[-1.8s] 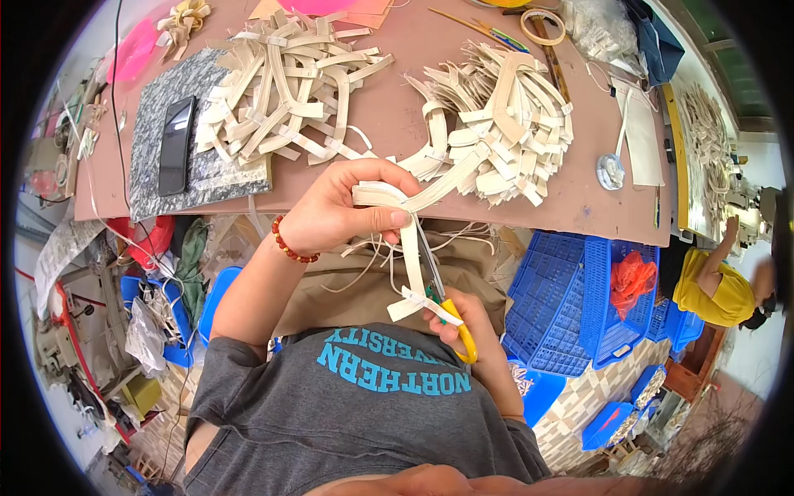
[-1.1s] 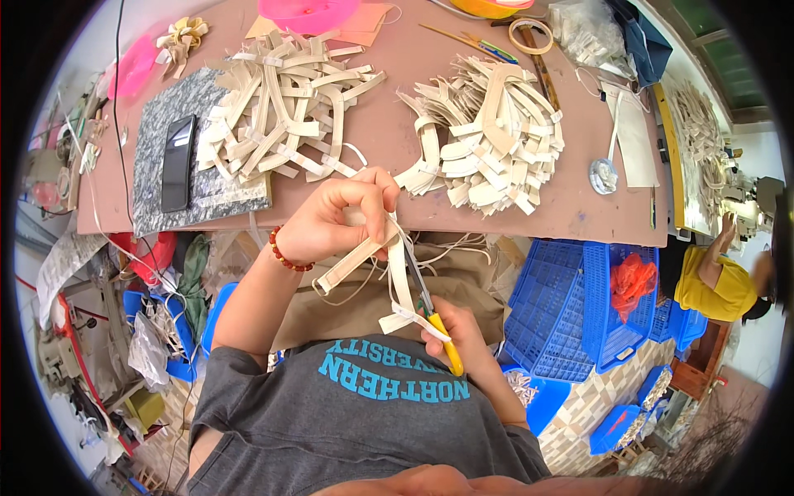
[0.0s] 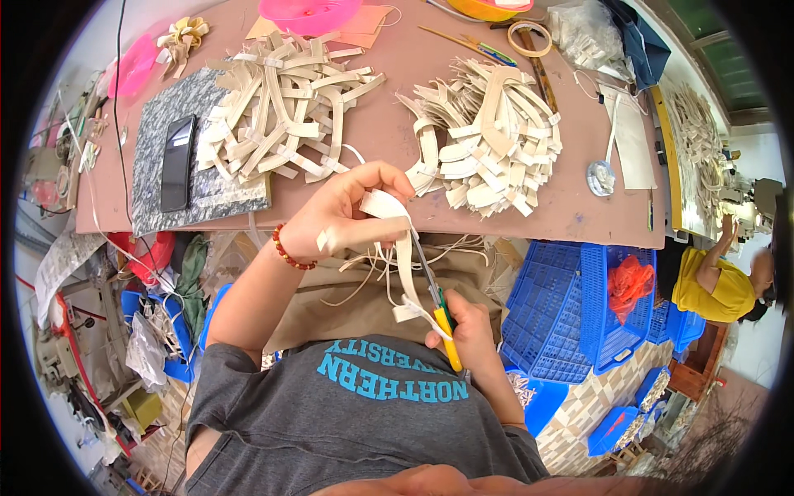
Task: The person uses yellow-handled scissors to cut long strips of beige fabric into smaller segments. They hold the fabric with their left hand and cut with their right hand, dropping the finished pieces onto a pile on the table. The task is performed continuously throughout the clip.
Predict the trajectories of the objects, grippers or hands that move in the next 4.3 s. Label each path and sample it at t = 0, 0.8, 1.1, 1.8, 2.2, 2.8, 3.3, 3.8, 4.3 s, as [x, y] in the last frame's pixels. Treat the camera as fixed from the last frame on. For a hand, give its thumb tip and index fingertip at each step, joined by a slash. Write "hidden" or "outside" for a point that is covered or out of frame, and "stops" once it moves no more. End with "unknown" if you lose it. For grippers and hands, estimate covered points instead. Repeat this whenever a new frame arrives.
beige branched fabric strap: [403, 248] [404, 258] [411, 250] [409, 250] [410, 254] [407, 256] [407, 256] [407, 262] [407, 265]
left hand: [402, 230]/[406, 197] [406, 238]/[397, 200] [406, 236]/[419, 213] [404, 245]/[393, 251] [408, 257]/[396, 261] [402, 257]/[390, 261] [400, 255]/[390, 261] [407, 245]/[403, 214] [411, 243]/[397, 206]
right hand: [417, 336]/[442, 317] [463, 345]/[425, 326] [429, 342]/[432, 308] [421, 344]/[426, 310] [423, 345]/[425, 309] [427, 333]/[429, 318] [413, 340]/[432, 318] [427, 332]/[437, 325] [458, 334]/[419, 315]

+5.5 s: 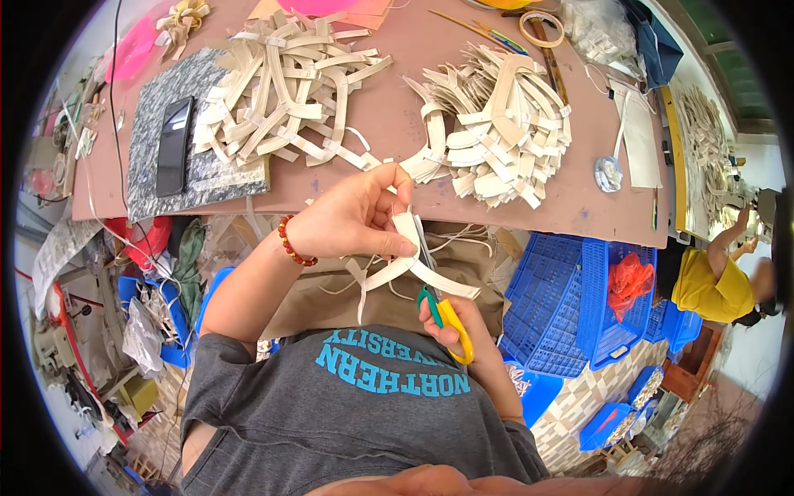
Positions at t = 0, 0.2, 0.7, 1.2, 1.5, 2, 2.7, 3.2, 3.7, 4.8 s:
yellow and green handled scissors: [435, 293] [437, 287] [468, 269] [467, 263] [464, 260] [462, 261] [443, 260] [439, 280] [456, 257] [436, 276]
beige branched fabric strap: [397, 267] [400, 265] [367, 198] [285, 190] [288, 205] [308, 216] [251, 52] hidden hidden hidden
beige branched fabric strap: [403, 166] [403, 166] [403, 166] [403, 166] [403, 166] [403, 166] [403, 166] [408, 168] [347, 128] [366, 177]
left hand: [410, 248]/[401, 206] [411, 245]/[402, 203] [350, 163]/[344, 129] [293, 147]/[326, 116] [305, 162]/[339, 139] [323, 164]/[343, 145] [238, 17]/outside [395, 181]/[391, 166] [352, 135]/[356, 131] [402, 204]/[394, 181]
right hand: [426, 324]/[426, 318] [441, 317]/[424, 314] [470, 296]/[445, 287] [466, 283]/[447, 282] [459, 283]/[443, 281] [458, 279]/[444, 281] [427, 286]/[454, 281] [432, 311]/[452, 294] [437, 281]/[442, 279] [450, 322]/[414, 293]

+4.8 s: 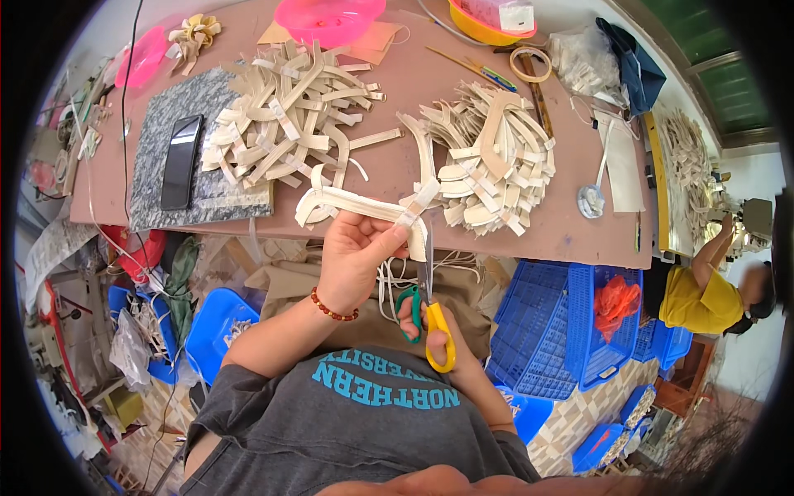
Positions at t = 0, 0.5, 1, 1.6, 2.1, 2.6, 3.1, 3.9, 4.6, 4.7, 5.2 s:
yellow and green handled scissors: [428, 299] [430, 308] [437, 316] [436, 320] [436, 319] [431, 316] stops
beige branched fabric strap: [366, 206] [370, 208] [374, 208] [384, 215] [390, 216] [396, 220] [403, 230] [399, 236] [410, 241] [413, 245] [415, 249]
left hand: [398, 231]/[391, 210] [399, 235]/[396, 213] [399, 244]/[397, 218] [399, 263]/[405, 239] [402, 270]/[409, 247] [406, 260]/[417, 233] [412, 271]/[420, 240] [408, 277]/[418, 243] [407, 247]/[412, 229] [410, 254]/[413, 235] [410, 261]/[416, 236]
right hand: [442, 340]/[407, 315] [452, 346]/[411, 328] [457, 353]/[426, 343] [450, 354]/[426, 345] [437, 348]/[429, 343] [430, 345]/[421, 338] [452, 355]/[407, 330] [426, 346]/[418, 338] [447, 346]/[407, 330] [448, 346]/[405, 325] [441, 345]/[404, 321]

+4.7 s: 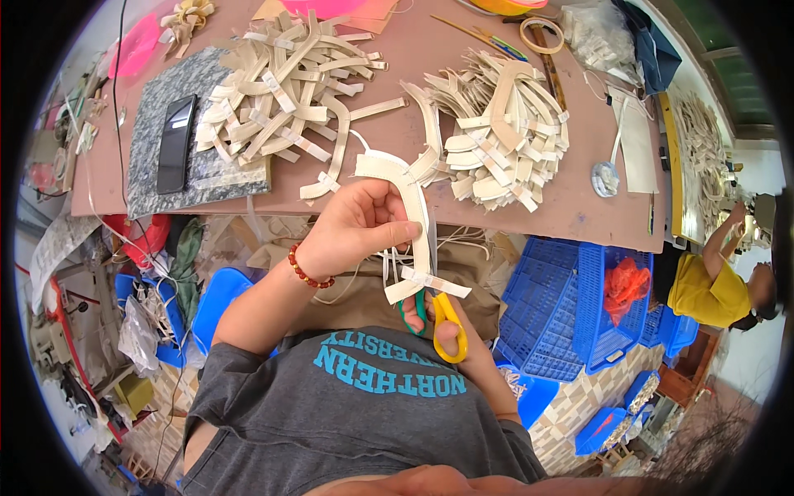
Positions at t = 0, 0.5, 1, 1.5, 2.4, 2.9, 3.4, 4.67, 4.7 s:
beige branched fabric strap: [417, 221] [420, 225] [422, 228] [417, 235] [403, 244] [402, 249] [397, 255] [411, 253] [410, 254]
left hand: [414, 230]/[418, 210] [415, 238]/[421, 211] [412, 217]/[415, 193] [410, 223]/[416, 206] [389, 217]/[392, 218] [388, 227]/[387, 230] [385, 235]/[389, 239] [423, 228]/[409, 191] [423, 228]/[410, 191]
right hand: [454, 329]/[410, 305] [447, 328]/[409, 301] [435, 318]/[419, 314] [431, 319]/[420, 318] [412, 324]/[421, 320] [407, 330]/[424, 318] [406, 329]/[434, 313] [455, 326]/[418, 307] [453, 325]/[418, 308]

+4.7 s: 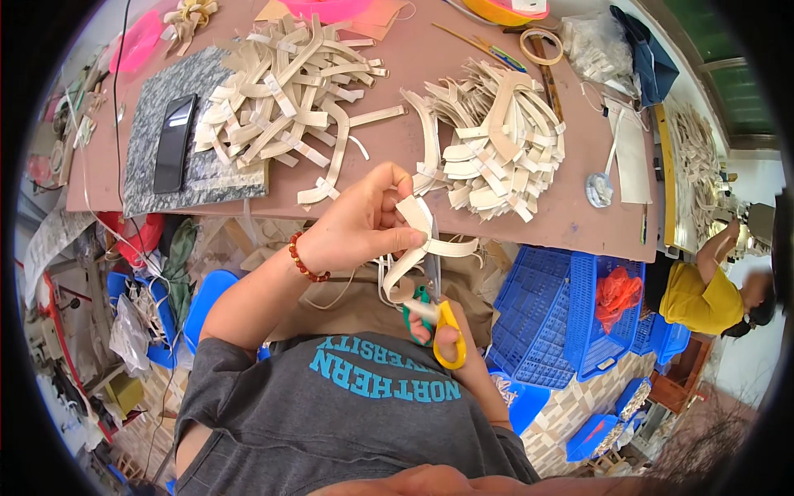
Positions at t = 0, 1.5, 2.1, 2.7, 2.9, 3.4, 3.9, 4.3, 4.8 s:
yellow and green handled scissors: [437, 299] [449, 284] [439, 289] [451, 280] [442, 289] [436, 300] stops
beige branched fabric strap: [407, 262] [388, 253] [353, 242] [403, 245] [406, 249] [414, 258] [413, 260] [409, 261] [407, 263]
left hand: [421, 236]/[408, 199] [403, 224]/[406, 189] [380, 199]/[408, 182] [396, 218]/[390, 176] [397, 219]/[383, 171] [399, 226]/[403, 201] [398, 231]/[401, 204] stops
right hand: [448, 332]/[413, 314] [442, 308]/[429, 306] [411, 317]/[431, 303] [431, 307]/[438, 294] [427, 318]/[427, 308] [437, 329]/[415, 314] [421, 335]/[429, 320] [415, 331]/[439, 313] [425, 316]/[443, 319]

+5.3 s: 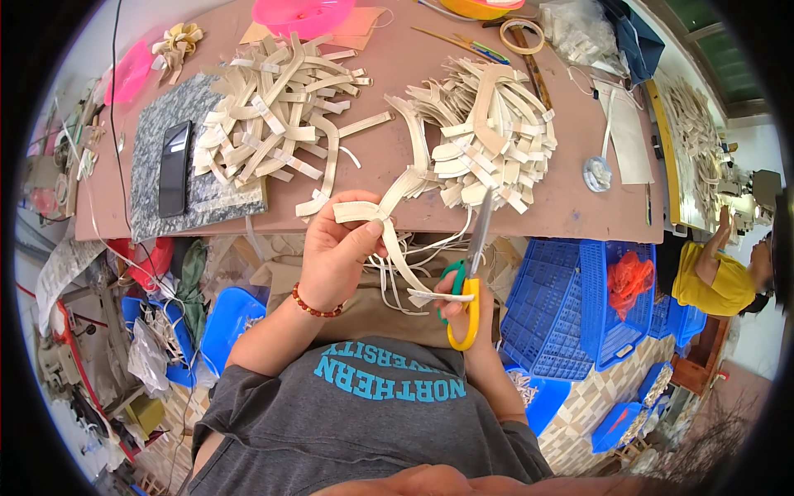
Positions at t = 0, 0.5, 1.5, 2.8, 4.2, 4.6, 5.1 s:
yellow and green handled scissors: [470, 273] [469, 270] [465, 270] [457, 302] [445, 314] stops
beige branched fabric strap: [396, 253] [389, 236] [364, 226] [343, 279] [340, 271] [338, 264] [336, 264]
left hand: [375, 224]/[374, 197] [363, 209]/[363, 185] [391, 259]/[389, 233] [389, 281]/[375, 265] [385, 281]/[372, 250] [385, 275]/[368, 242] [383, 275]/[367, 239]
right hand: [442, 307]/[445, 291] [414, 293]/[436, 275] [438, 292]/[451, 280] [445, 329]/[473, 302] [443, 343]/[462, 316] [433, 339]/[462, 310] [433, 341]/[463, 312]

